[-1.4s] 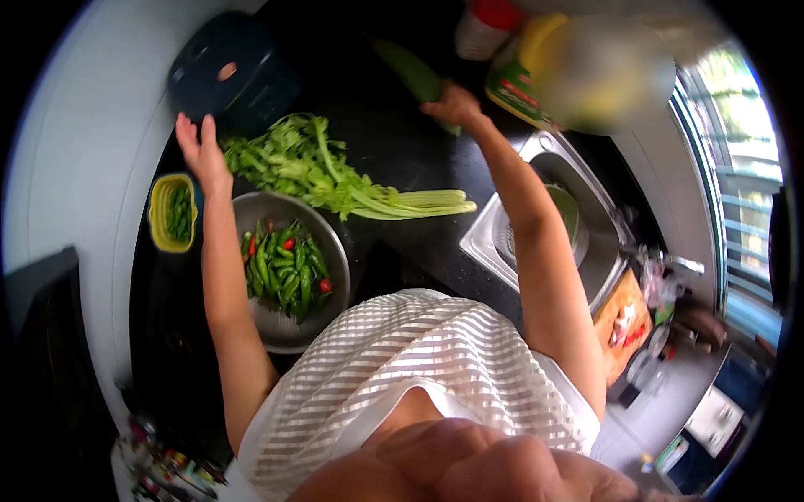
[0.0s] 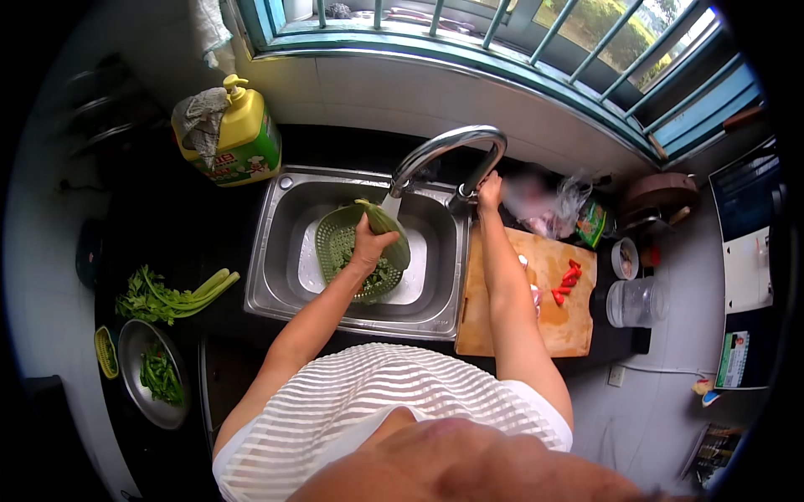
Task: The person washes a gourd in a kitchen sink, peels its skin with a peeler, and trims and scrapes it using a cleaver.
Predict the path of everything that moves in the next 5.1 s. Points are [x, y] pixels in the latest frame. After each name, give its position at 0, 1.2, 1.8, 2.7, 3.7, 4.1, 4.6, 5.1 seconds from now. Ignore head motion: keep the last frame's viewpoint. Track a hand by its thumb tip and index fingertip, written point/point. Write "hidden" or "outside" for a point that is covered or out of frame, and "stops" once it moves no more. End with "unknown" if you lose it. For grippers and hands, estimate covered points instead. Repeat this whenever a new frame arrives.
long green ridged gourd: [383, 228] [381, 239] [342, 254] [382, 293] [316, 302] [292, 299] [310, 303] [307, 320]
small metal peeler: hidden hidden hidden hidden [439, 265] [415, 252] [430, 284] [405, 293]
green plastic colander: [356, 255] [356, 255] [356, 255] [356, 255] [356, 255] [371, 258] [381, 262] [381, 262]
left hand: [398, 233]/[388, 212] [385, 237]/[375, 214] [340, 248]/[333, 225] [370, 290]/[347, 279] [305, 302]/[287, 291] [285, 299]/[270, 283] [296, 303]/[285, 286] [296, 334]/[284, 307]
right hand: [491, 169]/[481, 175] [482, 167]/[484, 163] [518, 250]/[518, 240] [621, 250]/[620, 250] [442, 271]/[444, 266] [414, 259]/[418, 255] [433, 247]/[412, 251] [405, 288]/[399, 282]

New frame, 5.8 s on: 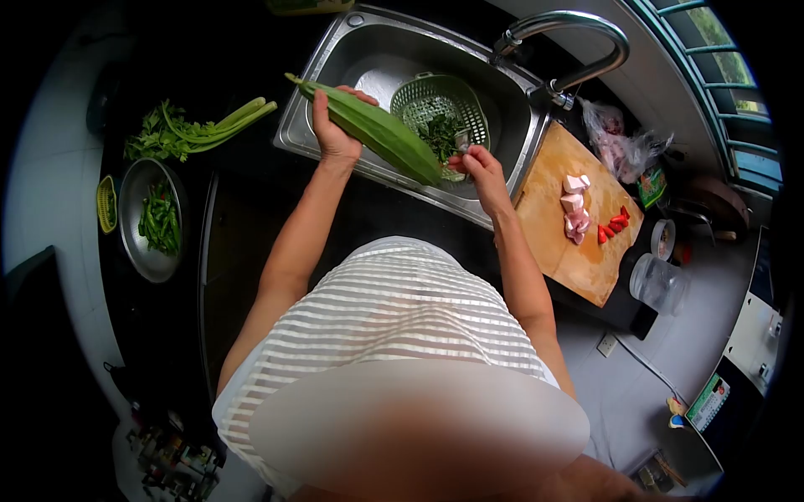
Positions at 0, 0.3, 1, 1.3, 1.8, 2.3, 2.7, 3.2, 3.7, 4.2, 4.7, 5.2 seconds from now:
long green ridged gourd: [373, 131] [391, 100] [411, 77] [407, 83] [378, 59] [363, 51] [354, 38] [356, 35] [360, 49] [372, 60] [397, 71] [381, 61]
small metal peeler: [462, 143] [449, 115] [432, 73] [446, 118] [458, 115] [438, 64] [450, 139] [444, 101] [446, 95] [447, 82] [436, 84] [445, 73]
left hand: [315, 91]/[351, 90] [343, 60]/[378, 64] [380, 44]/[405, 49] [375, 47]/[400, 54] [289, 23]/[345, 17] [335, 41]/[360, 20] [310, 24]/[344, 8] [329, 20]/[350, 9] [306, 31]/[343, 17] [350, 56]/[378, 32] [398, 77]/[393, 49] [364, 60]/[386, 39]
right hand: [469, 151]/[458, 152] [454, 115]/[451, 116] [433, 72]/[436, 77] [440, 115]/[441, 115] [462, 106]/[448, 118] [449, 55]/[447, 63] [452, 139]/[457, 144] [443, 106]/[449, 113] [451, 92]/[456, 101] [454, 78]/[453, 86] [438, 81]/[439, 88] [453, 71]/[449, 84]

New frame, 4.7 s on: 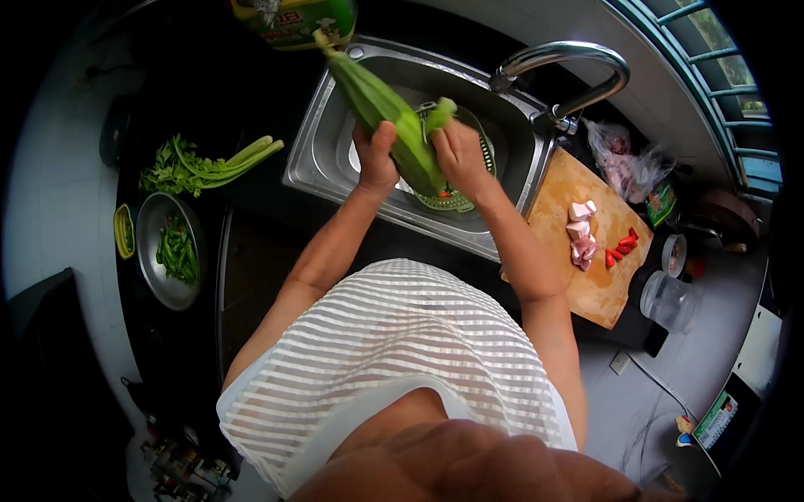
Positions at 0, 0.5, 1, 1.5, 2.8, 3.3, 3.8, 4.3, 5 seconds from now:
long green ridged gourd: [389, 122] [374, 112] [332, 96] [349, 106] [344, 137] [368, 118] [341, 107] [328, 108] [330, 120]
small metal peeler: [431, 131] [439, 118] [466, 174] [442, 156] hidden [380, 93] [475, 199] [447, 177] [472, 165]
left hand: [390, 132]/[386, 96] [355, 116]/[379, 86] [282, 96]/[321, 58] [309, 112]/[346, 73] [288, 120]/[327, 108] [346, 104]/[370, 93] [299, 99]/[337, 83] [267, 101]/[311, 79] [264, 110]/[308, 83]
right hand: [432, 128]/[434, 133] [446, 116]/[444, 128] [464, 167]/[469, 175] [446, 159]/[450, 161] [451, 108]/[449, 103] [382, 84]/[389, 86] [471, 195]/[471, 177] [449, 171]/[456, 174] [471, 162]/[474, 168]

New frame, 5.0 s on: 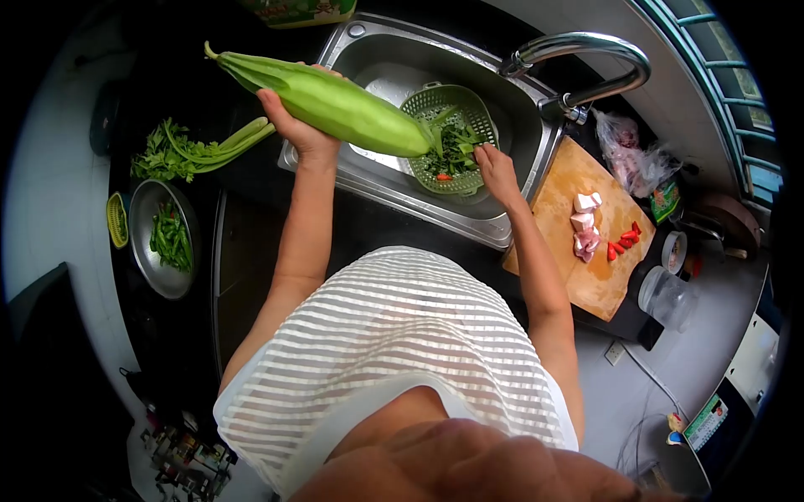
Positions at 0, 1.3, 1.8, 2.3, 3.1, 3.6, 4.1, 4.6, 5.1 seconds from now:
long green ridged gourd: [329, 103] [330, 115] [365, 119] [355, 102] [361, 119] [312, 111] [341, 103] [332, 98] [347, 106]
small metal peeler: [477, 151] [471, 144] [388, 96] [469, 147] [425, 103] [468, 166] [447, 134] [438, 137] [388, 95]
left hand: [256, 93]/[305, 63] [255, 113]/[309, 75] [333, 122]/[377, 83] [318, 105]/[360, 76] [327, 141]/[379, 91] [247, 137]/[304, 73] [326, 112]/[354, 73] [367, 134]/[358, 75] [366, 141]/[373, 77]
right hand: [477, 147]/[480, 154] [474, 143]/[473, 150] [399, 86]/[406, 95] [470, 144]/[469, 152] [434, 102]/[430, 116] [464, 163]/[465, 174] [450, 129]/[445, 141] [441, 136]/[444, 139] [416, 85]/[415, 92]

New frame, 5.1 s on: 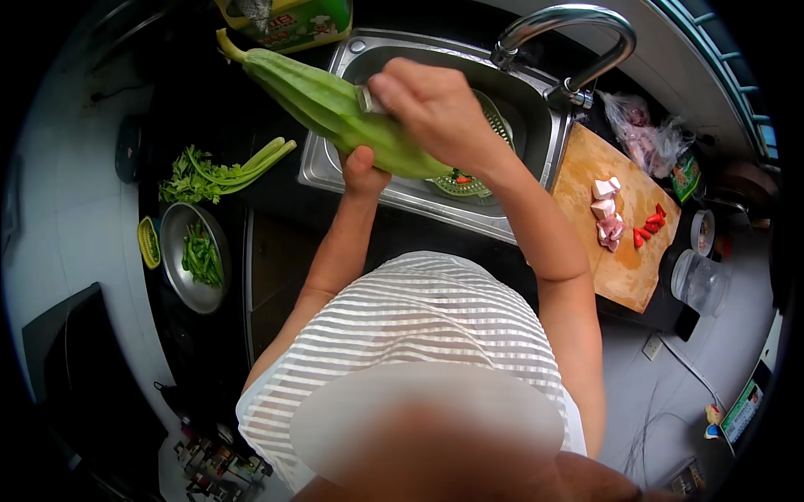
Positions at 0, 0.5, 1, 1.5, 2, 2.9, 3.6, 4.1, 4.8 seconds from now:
long green ridged gourd: [342, 115] [309, 116] [356, 117] [312, 108] [337, 103] [350, 111] [316, 104] [324, 108] [319, 110]
small metal peeler: [369, 99] [482, 175] [434, 149] [405, 134] [420, 101] [403, 90] [477, 191] [363, 96] [354, 94]
left hand: [359, 145]/[364, 87] [270, 130]/[305, 76] [346, 121]/[375, 100] [347, 147]/[334, 86] [366, 141]/[361, 84] [341, 128]/[363, 94] [320, 119]/[324, 85] [360, 141]/[323, 90] [360, 143]/[322, 92]
right hand: [391, 86]/[396, 93] [478, 173]/[484, 182] [437, 139]/[437, 157] [407, 128]/[413, 139] [425, 98]/[423, 114] [405, 81]/[408, 96] [476, 182]/[481, 191] [372, 89]/[383, 98] [363, 83]/[372, 92]

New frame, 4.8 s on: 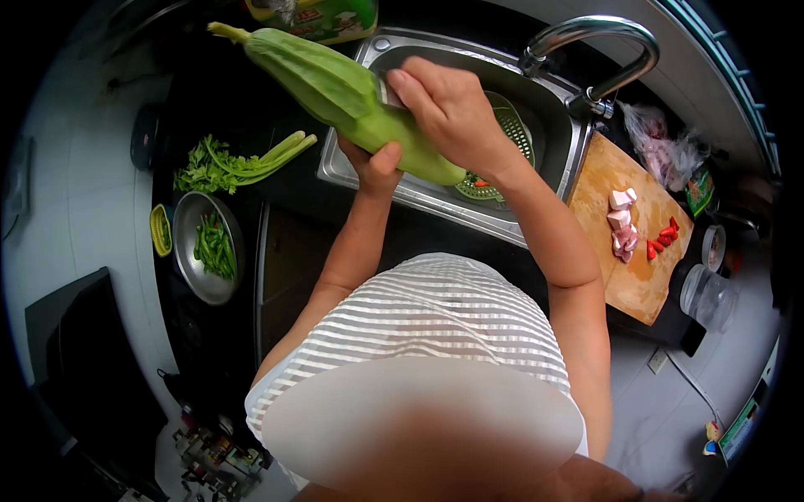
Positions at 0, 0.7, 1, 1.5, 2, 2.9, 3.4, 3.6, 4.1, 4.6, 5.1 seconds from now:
long green ridged gourd: [349, 104] [326, 109] [348, 113] [397, 115] [337, 102] [355, 105] [339, 108] [375, 105] [343, 106] [368, 117] [332, 104]
small metal peeler: [388, 90] [461, 151] [501, 173] [399, 63] [511, 190] [463, 131] [498, 194] [465, 102] [478, 187] [403, 71] [501, 195]
left hand: [391, 140]/[352, 87] [342, 137]/[344, 82] [317, 115]/[341, 81] [392, 127]/[389, 85] [329, 112]/[334, 78] [354, 124]/[371, 80] [325, 125]/[350, 79] [376, 138]/[391, 87] [343, 123]/[354, 74] [385, 135]/[390, 87] [338, 109]/[341, 71]
right hand: [398, 79]/[405, 89] [462, 149]/[468, 157] [503, 166]/[501, 180] [414, 58]/[421, 64] [508, 182]/[514, 191] [470, 126]/[472, 135] [500, 189]/[505, 196] [470, 98]/[473, 113] [484, 188]/[487, 193] [411, 63]/[420, 77] [503, 189]/[504, 196]

